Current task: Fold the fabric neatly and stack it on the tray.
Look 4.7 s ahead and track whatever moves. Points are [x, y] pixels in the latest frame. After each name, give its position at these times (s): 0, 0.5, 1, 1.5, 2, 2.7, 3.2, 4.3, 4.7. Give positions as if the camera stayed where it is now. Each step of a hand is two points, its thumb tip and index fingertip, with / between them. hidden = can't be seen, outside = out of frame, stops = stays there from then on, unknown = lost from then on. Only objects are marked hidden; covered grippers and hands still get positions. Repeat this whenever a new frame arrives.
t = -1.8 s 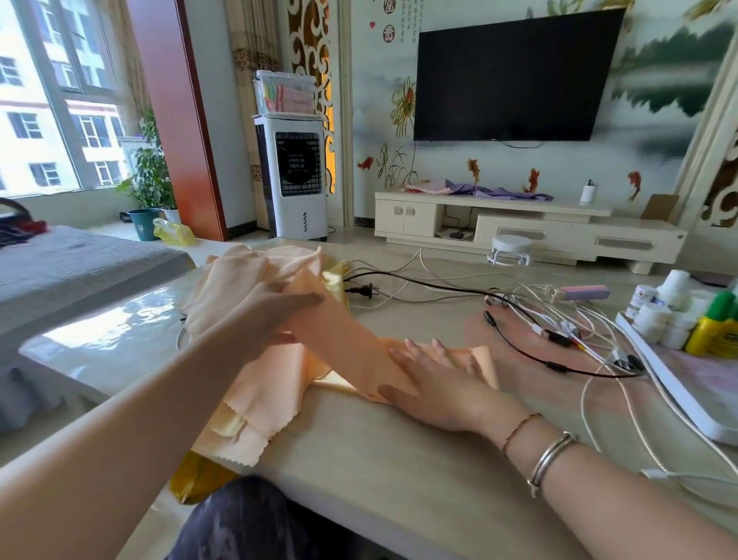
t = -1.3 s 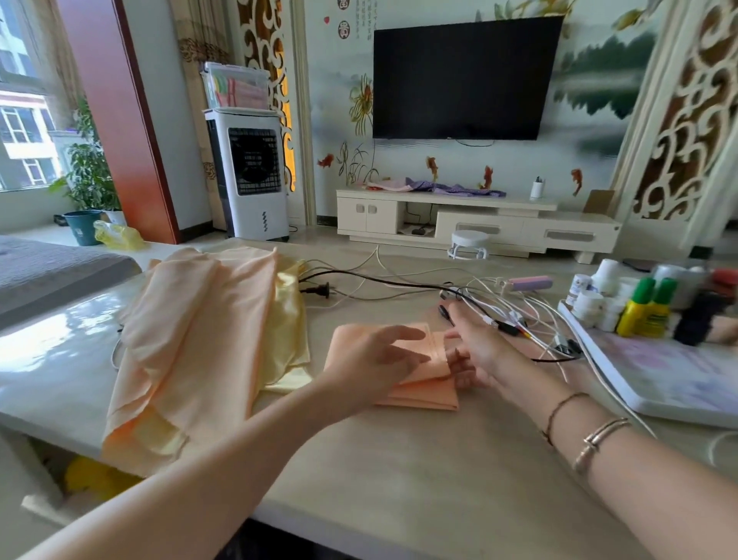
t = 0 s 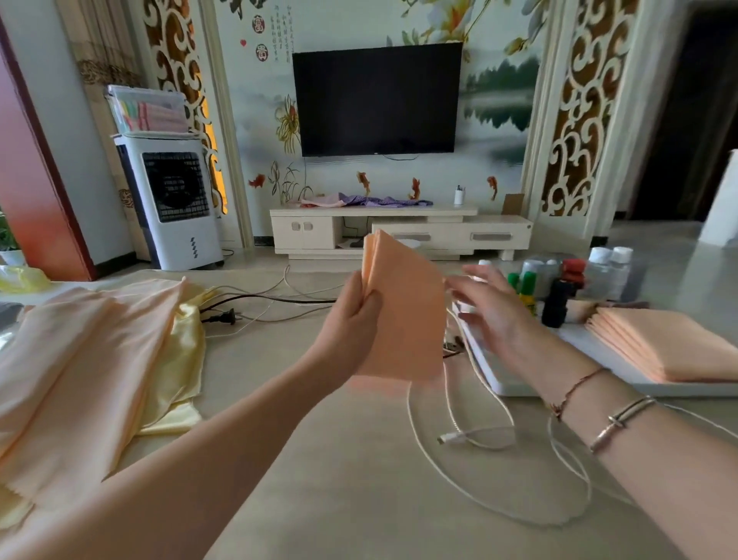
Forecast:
peach fabric piece: [401, 309] [711, 315] [705, 323] outside hidden hidden hidden [607, 346] [607, 346]
peach fabric piece: [86, 375] [86, 375] [86, 375] [86, 375] [86, 375] [30, 409] [75, 407] [263, 432] [259, 409]
left hand: [375, 292]/[387, 283] [627, 314]/[623, 302] [648, 332]/[617, 322] [556, 307]/[564, 301] [212, 340]/[216, 335] [49, 404]/[80, 371] [77, 387]/[121, 357] [273, 363]/[274, 343] [288, 299]/[294, 303]
right hand: [442, 277]/[451, 268] [713, 307]/[716, 287] [664, 319]/[648, 288] [616, 300]/[609, 272] [306, 342]/[300, 314] [149, 399]/[163, 390] [207, 355]/[199, 358] [286, 334]/[306, 368] [322, 290]/[336, 330]

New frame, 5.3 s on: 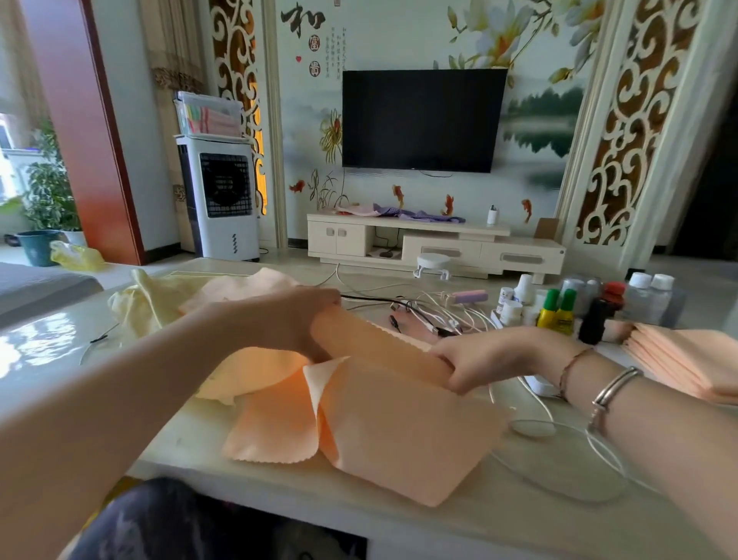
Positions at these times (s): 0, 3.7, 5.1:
peach fabric piece: [369, 398] [319, 386] [332, 365]
left hand: [335, 370]/[340, 325] [217, 346]/[211, 328] [360, 354]/[346, 329]
right hand: [450, 391]/[443, 386] [446, 337]/[448, 338] [478, 360]/[501, 379]

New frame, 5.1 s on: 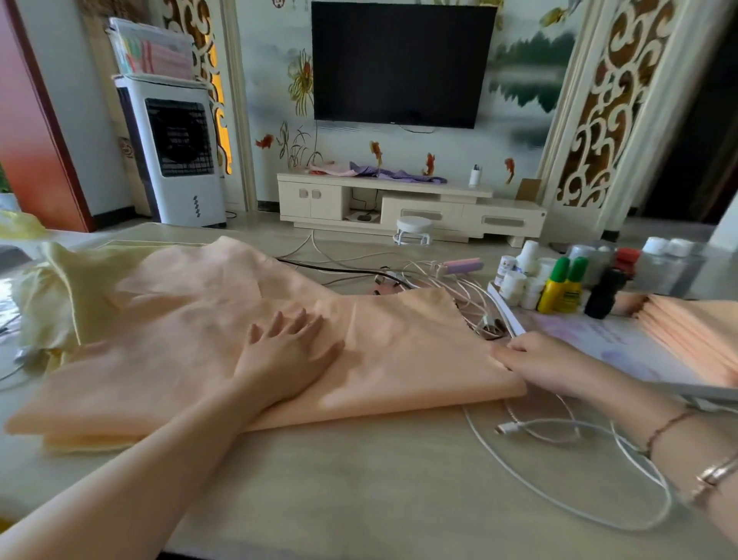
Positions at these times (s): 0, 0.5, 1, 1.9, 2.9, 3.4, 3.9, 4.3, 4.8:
peach fabric piece: [306, 364] [302, 365] [296, 378] [280, 374] [272, 375] [272, 374] [254, 379] [228, 385] [214, 385]
left hand: [341, 343]/[323, 310] [290, 417]/[299, 364] [171, 358]/[175, 387] [152, 348]/[135, 338] [63, 357]/[46, 334] [369, 363]/[366, 338] [390, 373]/[386, 355] [259, 313]/[257, 365] [227, 357]/[220, 367]
right hand: [482, 345]/[510, 368] [410, 419]/[387, 364] [428, 357]/[417, 365] [386, 331]/[373, 309] [273, 364]/[283, 328] [441, 412]/[426, 365] [385, 357]/[356, 344] [310, 399]/[253, 392] [239, 361]/[244, 330]

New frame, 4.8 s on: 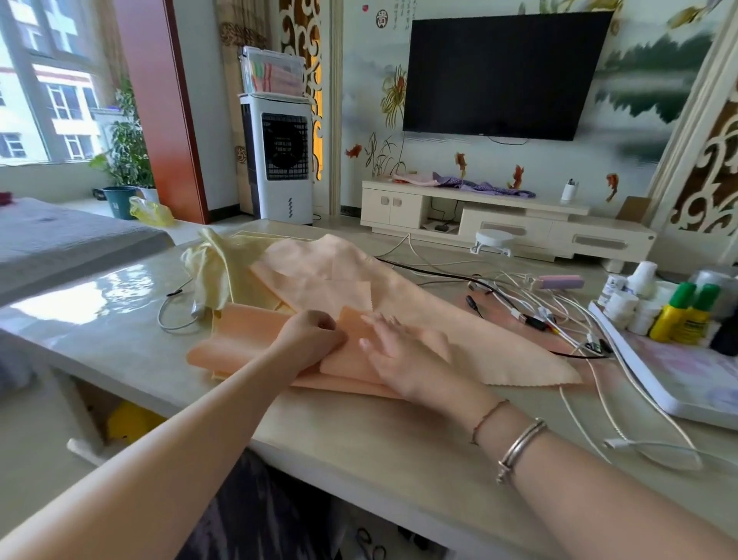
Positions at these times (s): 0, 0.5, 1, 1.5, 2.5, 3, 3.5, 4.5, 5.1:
peach fabric piece: [334, 356] [326, 354] [329, 328] [398, 353] outside outside outside hidden outside
peach fabric piece: [392, 303] [392, 303] [392, 303] [392, 303] [392, 303] [392, 303] [392, 303] [385, 300] [536, 378]
left hand: [344, 334]/[340, 341] [231, 332]/[194, 346] [310, 270]/[297, 262] [419, 384]/[430, 351] outside outside outside [387, 380]/[389, 337] [404, 256]/[418, 249]
right hand: [359, 338]/[360, 314] [338, 368]/[345, 333] [336, 379]/[338, 337] [441, 345]/[453, 345] outside outside outside [424, 378]/[419, 358] [511, 337]/[503, 301]

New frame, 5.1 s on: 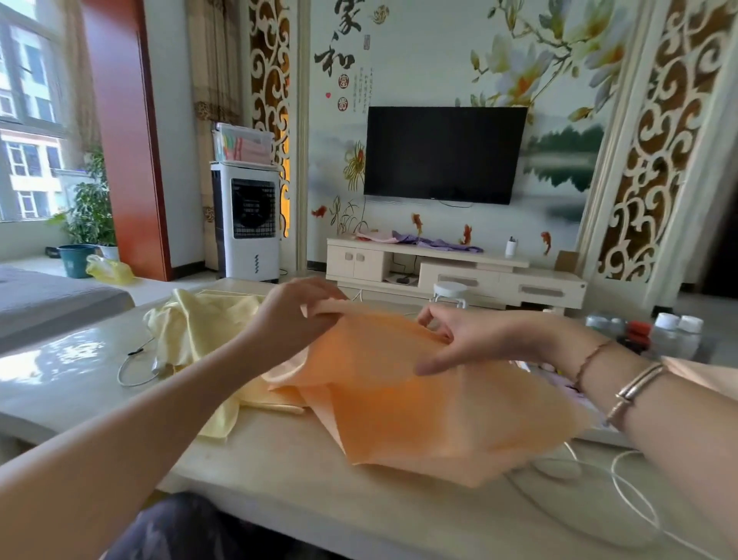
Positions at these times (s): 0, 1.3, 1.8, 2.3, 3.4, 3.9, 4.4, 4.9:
peach fabric piece: [415, 398] [364, 319] [358, 380] [355, 421] [351, 425] [353, 421] [354, 414] [371, 406]
left hand: [339, 313]/[350, 307] [268, 315]/[287, 311] [253, 354]/[257, 370] [259, 353]/[251, 354] [301, 344]/[290, 333] unknown
right hand: [416, 373]/[414, 346] [452, 333]/[418, 326] [432, 400]/[441, 405] [428, 374]/[438, 388] [368, 357]/[368, 355] [370, 354]/[365, 353] [357, 350]/[351, 333] [250, 391]/[270, 372]

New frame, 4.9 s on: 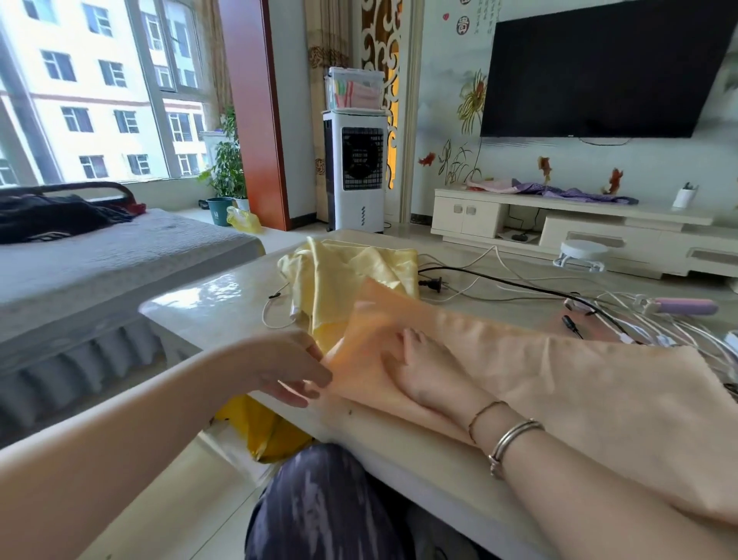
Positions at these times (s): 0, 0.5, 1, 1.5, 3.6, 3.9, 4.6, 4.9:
peach fabric piece: [519, 387] [530, 381] [527, 382] [493, 386] [506, 382] [509, 396] [489, 366] [498, 369]
left hand: [327, 388]/[331, 377] [318, 316]/[331, 308] [319, 348]/[342, 323] [338, 313]/[348, 309] unknown
right hand: [382, 350]/[399, 331] [382, 337]/[393, 319] [376, 333]/[397, 312] [457, 333]/[454, 326] [681, 483]/[633, 452] [673, 429]/[680, 433] [609, 357]/[617, 356] [612, 359]/[618, 350]

